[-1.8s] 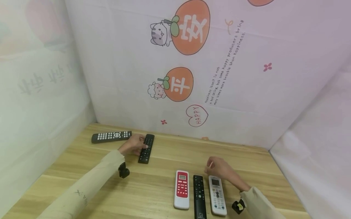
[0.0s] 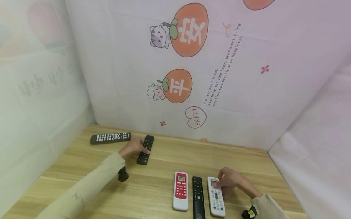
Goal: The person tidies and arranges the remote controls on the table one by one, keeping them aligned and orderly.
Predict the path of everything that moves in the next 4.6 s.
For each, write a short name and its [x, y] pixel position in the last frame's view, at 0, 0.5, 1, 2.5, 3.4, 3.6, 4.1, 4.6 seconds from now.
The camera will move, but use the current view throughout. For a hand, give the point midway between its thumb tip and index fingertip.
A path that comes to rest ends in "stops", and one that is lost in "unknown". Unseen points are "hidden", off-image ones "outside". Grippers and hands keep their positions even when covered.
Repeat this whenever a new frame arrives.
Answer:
slim black remote with small dark buttons: [145, 150] [146, 146] [147, 138] [147, 157] [149, 169] [149, 170] [151, 177] [159, 183]
left hand: [150, 150] [148, 146] [148, 130] [150, 145] [153, 157] [153, 159] [154, 160] [163, 165]

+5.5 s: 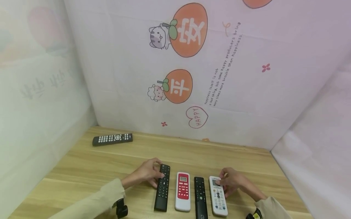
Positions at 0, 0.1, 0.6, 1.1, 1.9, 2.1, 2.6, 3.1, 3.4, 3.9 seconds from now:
dark gray remote with white buttons: [112, 139] [112, 139] [112, 139] [112, 139] [112, 139] [112, 139] [112, 139] [114, 139] [115, 139] [113, 148]
left hand: [167, 171] [167, 171] [168, 172] [166, 170] [161, 160] [157, 155] [139, 139] [131, 135] [126, 136] [121, 144]

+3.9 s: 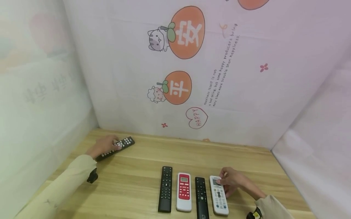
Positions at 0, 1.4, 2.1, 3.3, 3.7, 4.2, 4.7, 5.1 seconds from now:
dark gray remote with white buttons: [115, 149] [123, 161] [133, 156] [140, 171] [141, 173] [142, 178] [145, 181] [145, 184]
left hand: [123, 145] [130, 152] [137, 146] [143, 155] [145, 158] [145, 165] [148, 169] [148, 172]

